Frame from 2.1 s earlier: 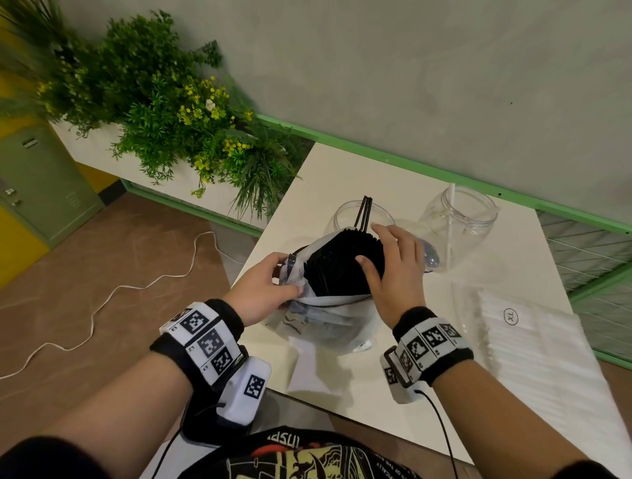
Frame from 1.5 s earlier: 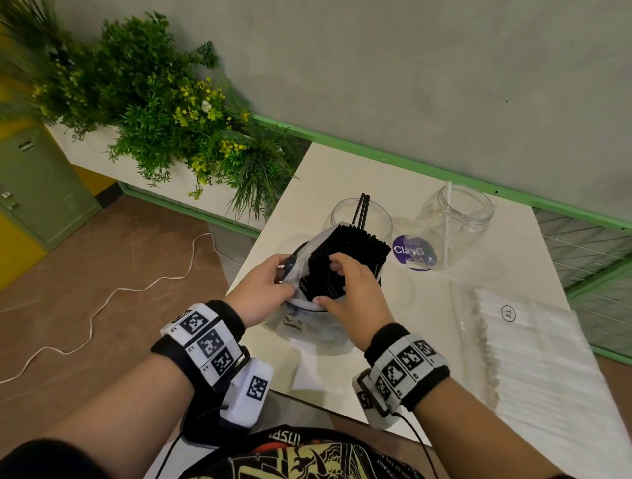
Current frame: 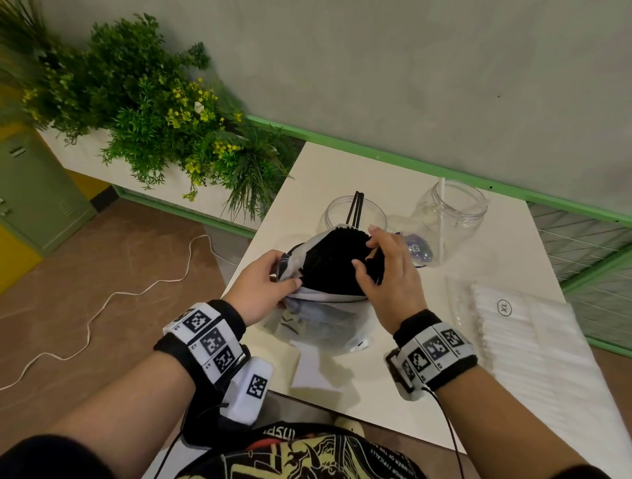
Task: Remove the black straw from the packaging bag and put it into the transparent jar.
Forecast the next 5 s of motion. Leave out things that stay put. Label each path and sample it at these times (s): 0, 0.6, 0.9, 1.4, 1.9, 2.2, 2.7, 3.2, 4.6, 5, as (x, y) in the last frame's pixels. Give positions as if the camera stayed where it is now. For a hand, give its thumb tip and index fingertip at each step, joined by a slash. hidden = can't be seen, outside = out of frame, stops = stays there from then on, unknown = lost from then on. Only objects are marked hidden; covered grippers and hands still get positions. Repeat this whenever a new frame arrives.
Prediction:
plastic bag of black straws: (329, 291) (322, 290) (315, 289) (322, 283) (319, 289) (316, 285) (316, 287) (320, 294) (333, 281) (334, 286)
left hand: (299, 279)/(295, 270) (292, 278)/(288, 265) (299, 289)/(296, 264) (299, 287)/(292, 279) (288, 298)/(290, 290) (285, 301)/(299, 292) (284, 301)/(300, 293) (296, 304)/(297, 291) (312, 269)/(322, 282) (296, 269)/(306, 282)
right hand: (359, 259)/(371, 227) (362, 260)/(354, 248) (323, 295)/(323, 267) (324, 320)/(319, 305) (327, 295)/(327, 273) (304, 300)/(315, 273) (312, 289)/(318, 277) (346, 275)/(350, 276) (316, 318)/(368, 265) (350, 318)/(364, 286)

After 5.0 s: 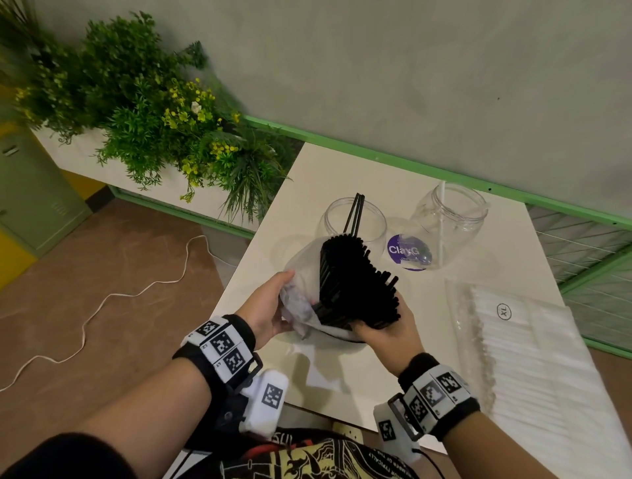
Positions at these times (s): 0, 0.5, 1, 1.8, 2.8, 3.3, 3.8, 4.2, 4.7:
plastic bag of black straws: (334, 292) (329, 296) (338, 296) (315, 292) (325, 288) (317, 282) (290, 270) (288, 275) (293, 283)
bunch of black straws: hidden hidden hidden hidden hidden hidden hidden (323, 261) (344, 242)
left hand: (295, 274)/(306, 287) (279, 266)/(302, 253) (304, 303)/(313, 260) (269, 300)/(278, 294) (326, 291)/(303, 292) (307, 297)/(289, 300) (268, 275)/(251, 284) (267, 283)/(248, 287) (264, 291)/(244, 290)
right hand: (350, 325)/(364, 293) (347, 324)/(357, 299) (349, 309)/(359, 280) (326, 316)/(340, 286) (327, 336)/(339, 261) (314, 311)/(336, 270) (288, 293)/(308, 262) (296, 279)/(307, 260) (324, 234)/(328, 236)

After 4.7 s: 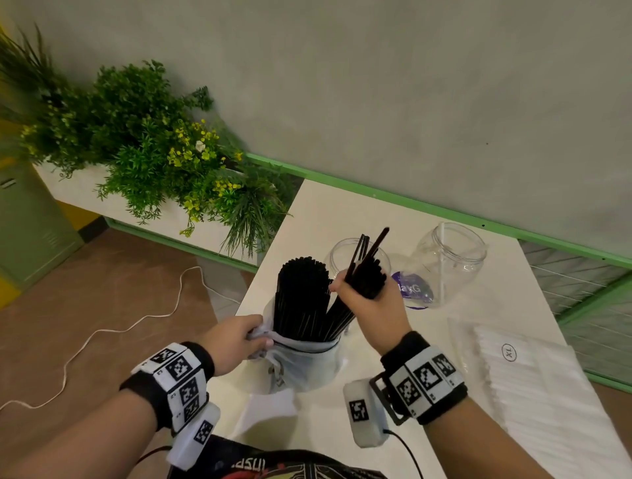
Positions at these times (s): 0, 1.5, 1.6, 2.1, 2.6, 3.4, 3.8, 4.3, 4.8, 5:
bunch of black straws: (355, 291) (400, 222) (387, 238) (366, 270) (363, 270) (357, 271) (354, 274) (360, 271) (360, 265) (360, 265)
left hand: (271, 338)/(251, 338) (273, 339)/(259, 341) (270, 341)/(259, 345) (272, 343)/(261, 346) (268, 348)/(263, 349) (259, 346)/(265, 349) (265, 347)/(259, 347) (263, 347)/(263, 348) (276, 342)/(253, 344) (282, 345)/(257, 350)
right hand: (335, 283)/(339, 284) (401, 196)/(432, 173) (385, 214)/(415, 192) (372, 247)/(398, 216) (376, 231)/(365, 226) (372, 227)/(363, 219) (353, 240)/(354, 234) (366, 233)/(366, 227) (320, 345)/(330, 319) (306, 355)/(323, 311)

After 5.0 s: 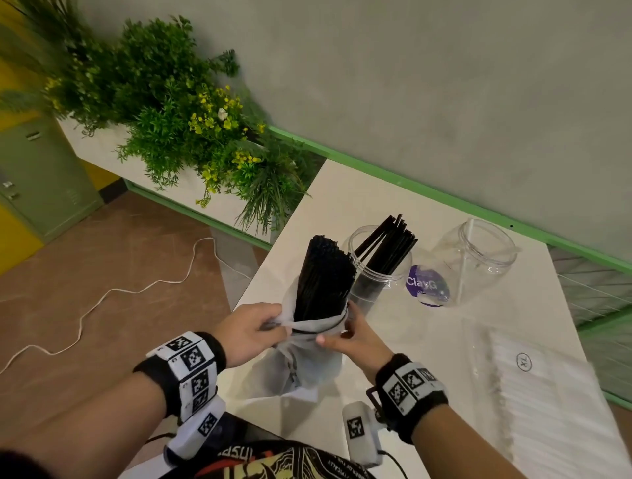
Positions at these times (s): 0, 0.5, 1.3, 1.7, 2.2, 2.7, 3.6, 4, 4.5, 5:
plastic bag of black straws: (312, 316) (315, 297) (308, 305) (300, 307) (303, 308) (303, 310) (307, 304) stops
bunch of black straws: hidden hidden hidden (328, 296) (344, 290) (357, 278) (410, 229) (433, 219) (425, 218) (380, 240)
left hand: (290, 329)/(265, 332) (294, 319)/(269, 322) (279, 305)/(273, 315) (297, 330)/(284, 298) (298, 320)/(278, 298) (300, 323)/(275, 302) (301, 319)/(287, 292) (296, 314)/(286, 287) (296, 313)/(284, 288) (298, 316)/(279, 292)
right hand: (314, 342)/(335, 299) (322, 336)/(341, 303) (307, 322)/(329, 269) (306, 308)/(322, 292) (319, 283)/(340, 287) (348, 253)/(368, 212) (441, 173)/(471, 148) (475, 164)/(508, 137) (465, 178)/(494, 150) (391, 214)/(396, 198)

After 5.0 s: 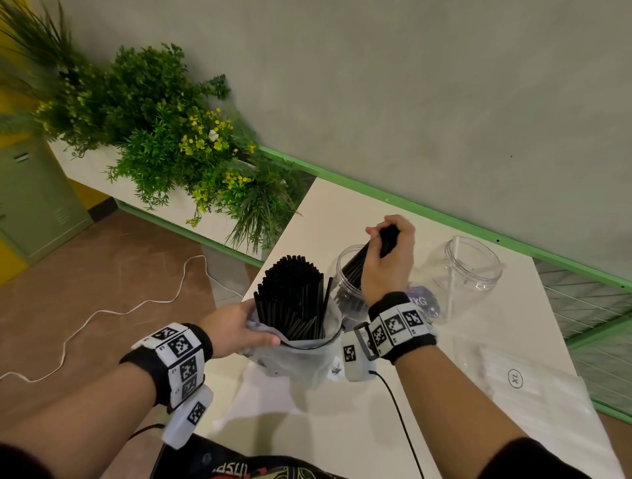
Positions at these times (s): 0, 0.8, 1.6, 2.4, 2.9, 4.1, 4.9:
left hand: (286, 339)/(268, 314) (279, 337)/(268, 313) (286, 343)/(266, 317) (283, 342)/(266, 314) (281, 342)/(266, 316) (281, 339)/(269, 318) (274, 352)/(266, 324)
right hand: (376, 235)/(381, 220) (368, 250)/(360, 238) (386, 277)/(392, 267) (377, 240)/(378, 237) (390, 255)/(401, 233) (364, 239)/(370, 235) (285, 339)/(318, 281)

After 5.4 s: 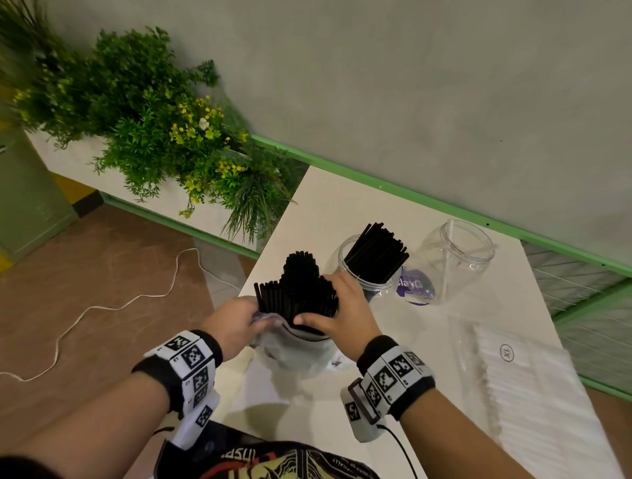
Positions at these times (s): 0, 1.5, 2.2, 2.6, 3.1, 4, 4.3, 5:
plastic bag of black straws: (297, 316) (311, 308) (306, 318) stops
bunch of black straws: hidden (339, 295) (349, 277) (365, 259) (380, 252) (429, 227) (436, 212) (390, 239)
left hand: (285, 319)/(272, 321) (292, 316)/(270, 332) (283, 322)/(259, 330) (281, 321)/(259, 332) (280, 323)/(261, 329) stops
right hand: (293, 318)/(314, 285) (307, 311)/(334, 282) (323, 263)/(346, 255) (372, 212)/(402, 163) (405, 193)/(426, 157) (479, 163)/(516, 129) (502, 158)/(546, 125) (415, 203)/(431, 181)

